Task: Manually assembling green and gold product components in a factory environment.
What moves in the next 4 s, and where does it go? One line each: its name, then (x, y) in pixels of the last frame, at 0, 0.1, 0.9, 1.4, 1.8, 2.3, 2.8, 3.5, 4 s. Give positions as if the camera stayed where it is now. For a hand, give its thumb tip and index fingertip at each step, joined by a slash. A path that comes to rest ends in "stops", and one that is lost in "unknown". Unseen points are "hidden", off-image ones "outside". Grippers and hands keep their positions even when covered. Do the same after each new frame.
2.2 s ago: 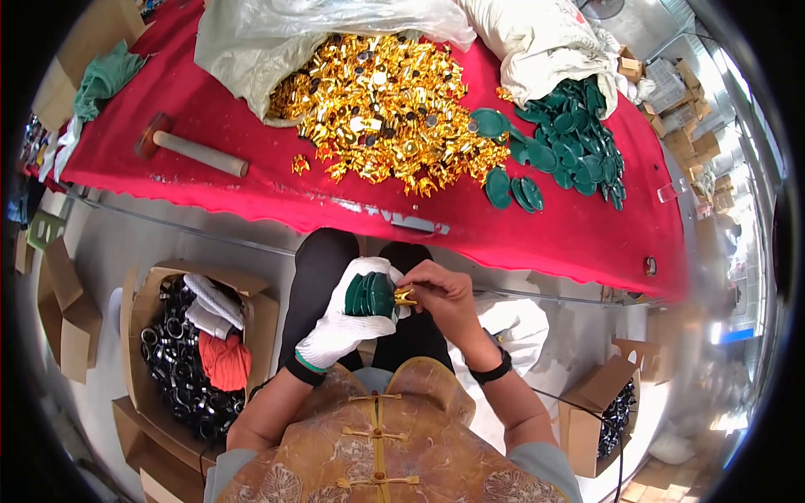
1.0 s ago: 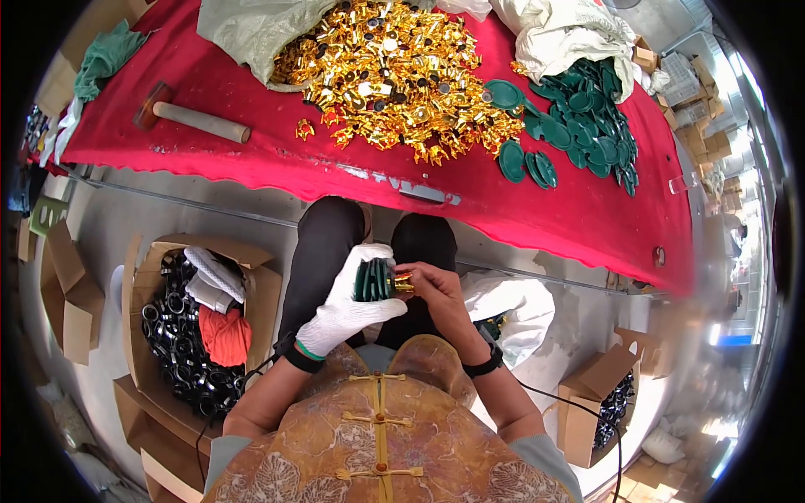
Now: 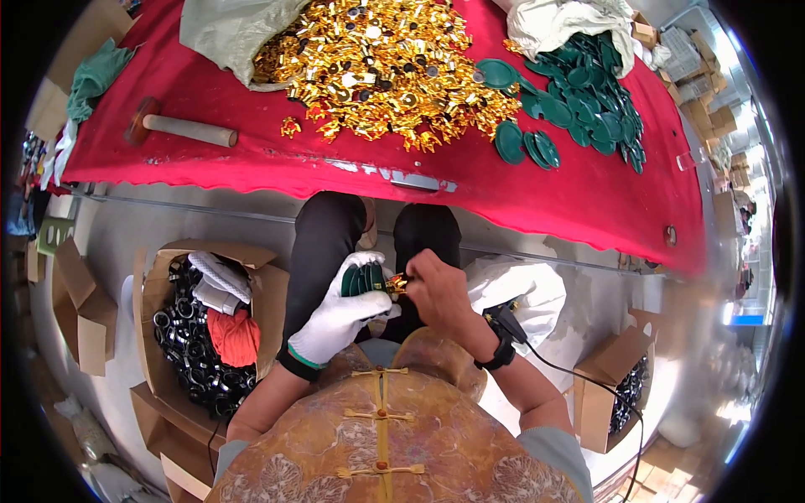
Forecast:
stack of green plastic lids: (364, 280) (363, 290) (350, 291) (342, 300) (342, 299) (342, 292) (361, 312) (369, 324) (357, 316)
gold crown-shaped knob: (396, 284) (394, 289) (371, 285) (370, 297) (374, 304) (375, 294) (385, 306) (390, 313) (380, 314)
left hand: (382, 297)/(379, 257) (375, 293)/(380, 260) (380, 317)/(360, 262) (338, 295)/(361, 270) (361, 324)/(362, 272) (376, 326)/(361, 265) (377, 332)/(377, 289) (376, 334)/(385, 298) (378, 338)/(370, 283)
right hand: (392, 288)/(411, 275) (383, 311)/(408, 287) (370, 268)/(385, 293) (369, 315)/(360, 274) (366, 321)/(366, 296) (380, 309)/(373, 279) (382, 282)/(385, 310) (380, 295)/(373, 315) (374, 312)/(379, 301)

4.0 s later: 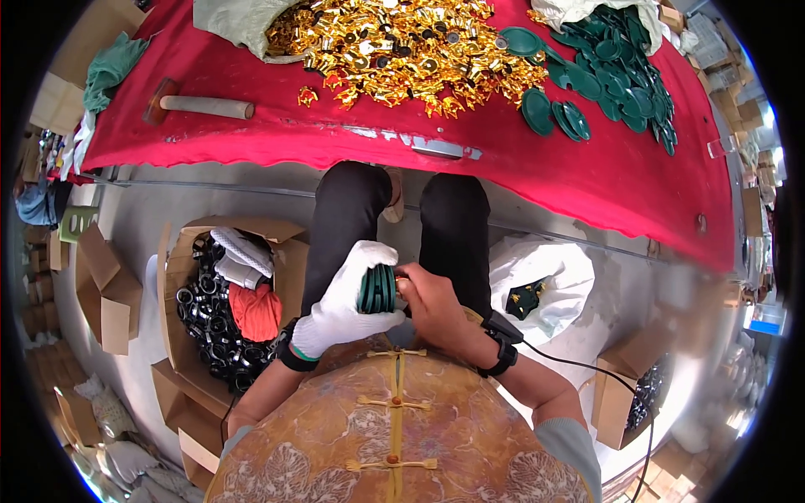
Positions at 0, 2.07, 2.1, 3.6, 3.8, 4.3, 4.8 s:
stack of green plastic lids: (377, 289) (361, 258) (360, 258) (344, 258) (351, 265) (343, 250) (438, 248)
gold crown-shaped knob: (401, 288) (381, 260) (379, 258) (326, 269) (333, 276) (324, 272) (408, 257)
left hand: (398, 313)/(391, 255) (352, 271)/(362, 221) (350, 270)/(362, 220) (338, 276)/(327, 253) (344, 280)/(336, 261) (339, 277)/(323, 258) (427, 268)/(418, 241)
right hand: (394, 285)/(400, 274) (375, 275)/(374, 245) (374, 273)/(372, 245) (348, 284)/(362, 219) (346, 294)/(358, 240) (346, 258)/(355, 232) (433, 250)/(448, 225)

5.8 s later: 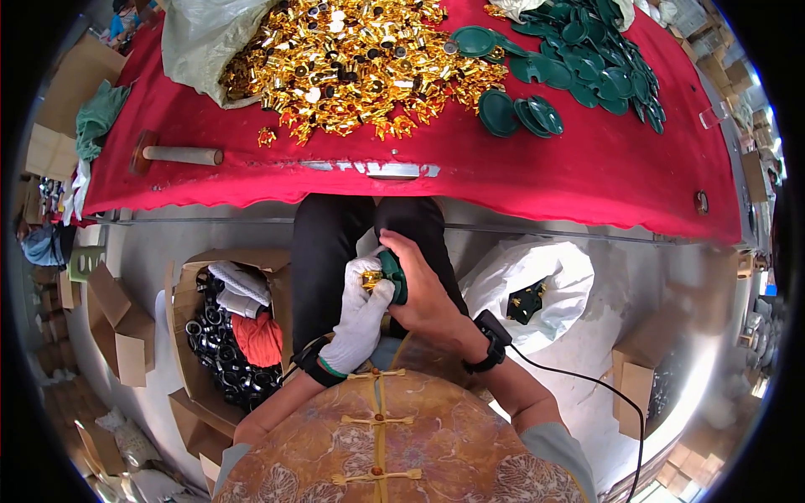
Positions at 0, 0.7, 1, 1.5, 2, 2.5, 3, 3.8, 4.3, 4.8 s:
stack of green plastic lids: (394, 277) (378, 277) (393, 280) (399, 324) (403, 320) (400, 334) (404, 319) (414, 321) (405, 337) (411, 336)
gold crown-shaped knob: (371, 279) (356, 268) (368, 273) (375, 309) (375, 317) (375, 326) (377, 316) (388, 318) (382, 339) (385, 324)
left hand: (383, 282)/(380, 266) (367, 285)/(367, 257) (373, 291)/(372, 261) (377, 322)/(384, 306) (369, 327)/(385, 303) (375, 337)/(381, 318) (368, 332)/(373, 310) (376, 329)/(375, 302) (373, 347)/(385, 325) (380, 338)/(390, 319)
right hand: (387, 297)/(387, 238) (353, 301)/(359, 242) (374, 292)/(378, 254) (384, 334)/(372, 297) (393, 312)/(387, 294) (384, 348)/(379, 310) (386, 335)/(388, 298) (397, 337)/(398, 298) (388, 358)/(384, 316) (398, 348)/(395, 308)

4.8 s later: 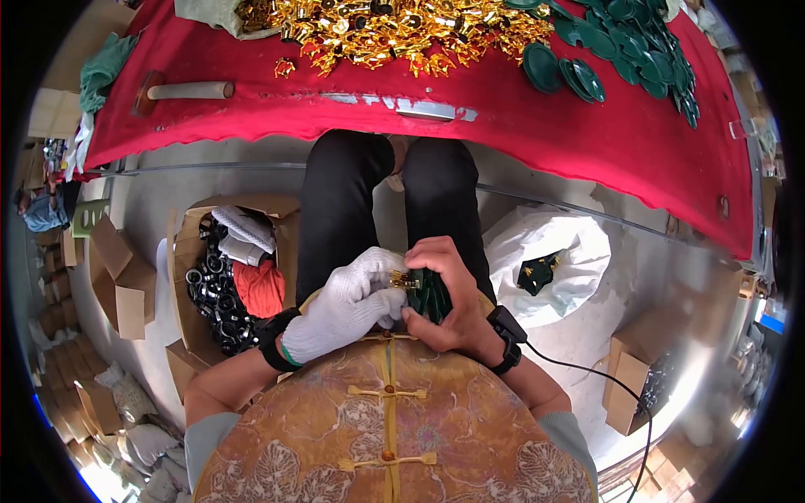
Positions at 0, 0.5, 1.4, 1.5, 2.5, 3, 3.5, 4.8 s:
stack of green plastic lids: (429, 294) (423, 299) (438, 289) (448, 287) (478, 284) (564, 278) (561, 297) (539, 275)
gold crown-shaped knob: (400, 279) (396, 302) (416, 295) (427, 294) (454, 278) (564, 253) hidden hidden
gold crown-shaped knob: hidden hidden hidden hidden hidden (540, 262) (581, 263) (516, 253)
left hand: (393, 294)/(405, 273) (385, 310)/(398, 289) (570, 215)/(596, 190) (563, 171)/(582, 147) outside (532, 268)/(536, 258) (574, 270)/(576, 263) (500, 262)/(512, 256)
right hand: (413, 306)/(415, 261) (405, 323)/(402, 276) (421, 309)/(424, 270) (429, 311)/(429, 270) (479, 298)/(460, 262) (591, 272)/(572, 249) (589, 289)/(577, 276) (548, 256)/(536, 226)

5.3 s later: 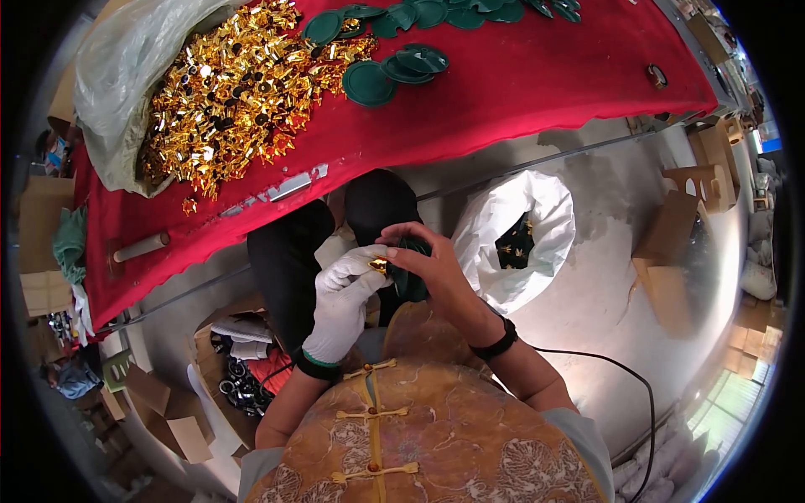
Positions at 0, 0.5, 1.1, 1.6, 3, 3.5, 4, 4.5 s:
stack of green plastic lids: (410, 269) (398, 272) (402, 291) (393, 333) (391, 339) (397, 330) (401, 332) (416, 328)
gold crown-shaped knob: (379, 265) (375, 274) (376, 292) (372, 330) hidden (388, 330) (397, 330) (405, 328)
left hand: (377, 278)/(382, 267) (372, 284)/(374, 280) (376, 314)/(371, 300) (368, 340)/(368, 321) (379, 330)/(381, 331) (381, 326)/(381, 324) (386, 325)/(388, 327) (398, 326)/(397, 326)
right hand: (390, 252)/(384, 235) (375, 259)/(376, 244) (385, 293)/(378, 262) (380, 345)/(362, 300) (384, 342)/(363, 306) (381, 361)/(370, 285) (387, 366)/(377, 297) (404, 335)/(398, 303)

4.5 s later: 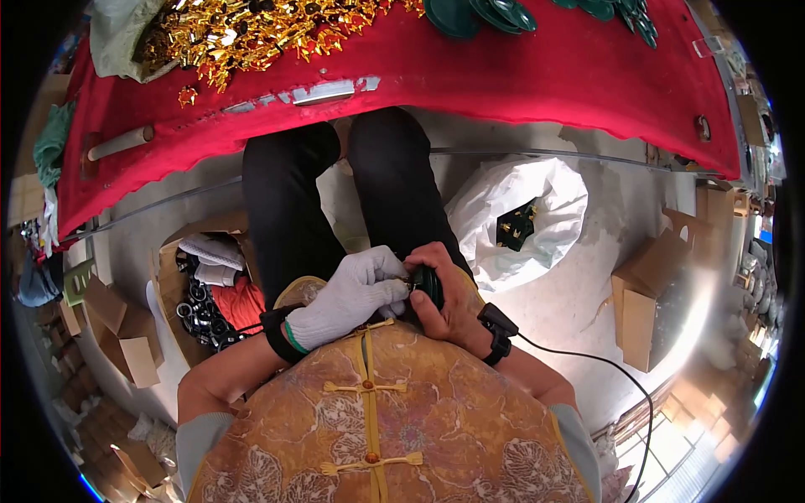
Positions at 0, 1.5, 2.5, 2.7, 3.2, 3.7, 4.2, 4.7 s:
stack of green plastic lids: (425, 289) (410, 281) (411, 288) (405, 273) (409, 279) (409, 271) (402, 288) (414, 278)
gold crown-shaped knob: (410, 287) (394, 285) (396, 287) (385, 275) (389, 289) (384, 273) (387, 282) (389, 279)
left hand: (404, 283)/(401, 281) (377, 295)/(389, 277) (382, 298)/(393, 276) (383, 286)/(390, 259) (376, 300)/(392, 274) (386, 291)/(387, 264) (375, 294)/(386, 273) (378, 286)/(396, 268)
right hand: (410, 294)/(411, 257) (398, 268)/(394, 246) (390, 277)/(388, 254) (392, 255)/(388, 244) (395, 279)/(391, 246) (399, 259)/(394, 240) (385, 258)/(377, 251) (396, 272)/(388, 258)

